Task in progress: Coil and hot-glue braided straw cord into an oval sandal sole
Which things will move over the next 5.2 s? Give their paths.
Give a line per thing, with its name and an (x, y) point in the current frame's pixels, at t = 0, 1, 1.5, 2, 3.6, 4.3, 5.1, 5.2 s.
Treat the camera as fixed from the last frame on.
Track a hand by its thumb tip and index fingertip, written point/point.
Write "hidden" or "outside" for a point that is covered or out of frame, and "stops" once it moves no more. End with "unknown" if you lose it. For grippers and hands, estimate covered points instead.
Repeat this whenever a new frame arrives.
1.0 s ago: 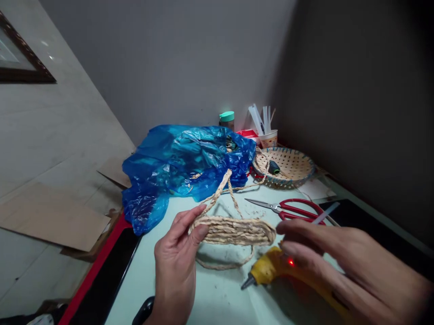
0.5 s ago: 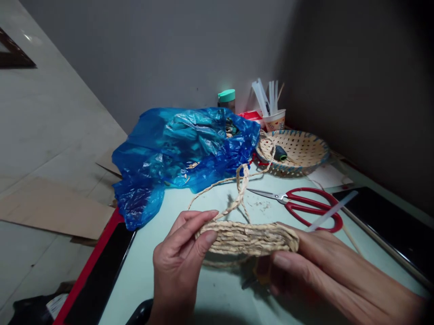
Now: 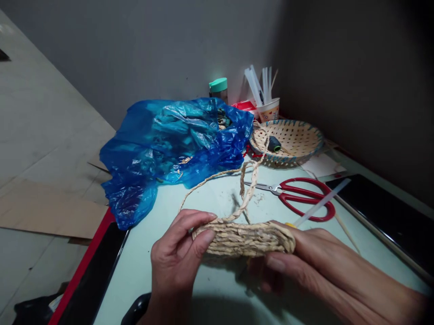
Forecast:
oval coiled straw sole with trailing braided cord: (244, 240) (248, 249) (257, 267) (252, 265) (243, 234) (244, 244) (246, 257) (244, 253)
left hand: (209, 226)/(214, 221) (208, 235)/(221, 227) (218, 238)/(234, 236) (213, 231)/(228, 234) (182, 209)/(191, 202) (232, 254)/(226, 225) (225, 248)/(235, 229) (234, 250)/(235, 221)
right hand: (269, 261)/(259, 278) (275, 278)/(249, 253) (299, 263)/(258, 248) (307, 267)/(265, 263) (301, 252)/(278, 235) (281, 257)/(257, 235) (266, 267)/(246, 246) (263, 266)/(247, 243)

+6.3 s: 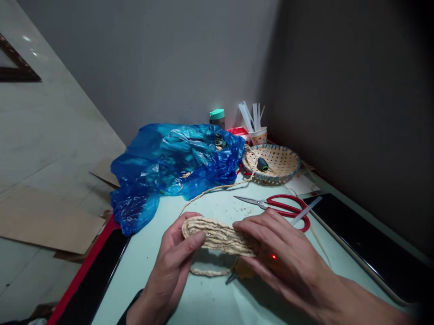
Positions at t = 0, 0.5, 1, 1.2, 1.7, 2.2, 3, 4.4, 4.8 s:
oval coiled straw sole with trailing braided cord: (220, 237) (223, 247) (225, 251) (225, 240) (228, 246) (232, 251) (235, 192) (249, 183) (227, 182)
left hand: (203, 226)/(201, 217) (219, 247)/(216, 246) (229, 250)/(225, 252) (223, 237)/(218, 234) (208, 227)/(211, 230) (201, 222)/(206, 243) (207, 219)/(205, 232) (256, 187)/(254, 184) (241, 186)/(237, 183)
right hand: (248, 255)/(237, 235) (248, 250)/(234, 244) (240, 249)/(238, 258) (241, 240)/(231, 235) (245, 245)/(235, 247) (241, 243)/(234, 244) (247, 194)/(234, 195) (271, 167)/(268, 167) (307, 139)/(307, 157)

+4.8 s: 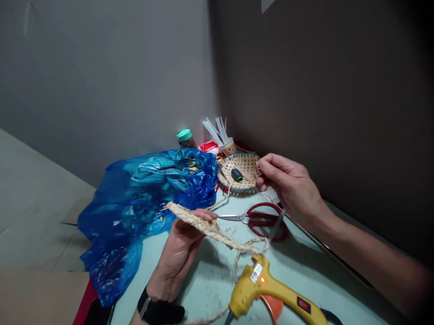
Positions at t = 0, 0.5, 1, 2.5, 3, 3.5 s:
oval coiled straw sole with trailing braided cord: (197, 223) (191, 253) (186, 251) (195, 262) (213, 281) (215, 279)
left hand: (210, 225)/(208, 219) (192, 243)/(205, 236) (189, 250)/(196, 237) (174, 259)/(184, 249) (210, 278)/(214, 265) (212, 278)/(221, 264)
right hand: (257, 163)/(262, 178) (239, 194)/(233, 202) (240, 195)/(254, 214) (230, 232)/(223, 239) (232, 249)/(224, 260) (239, 253)/(225, 263)

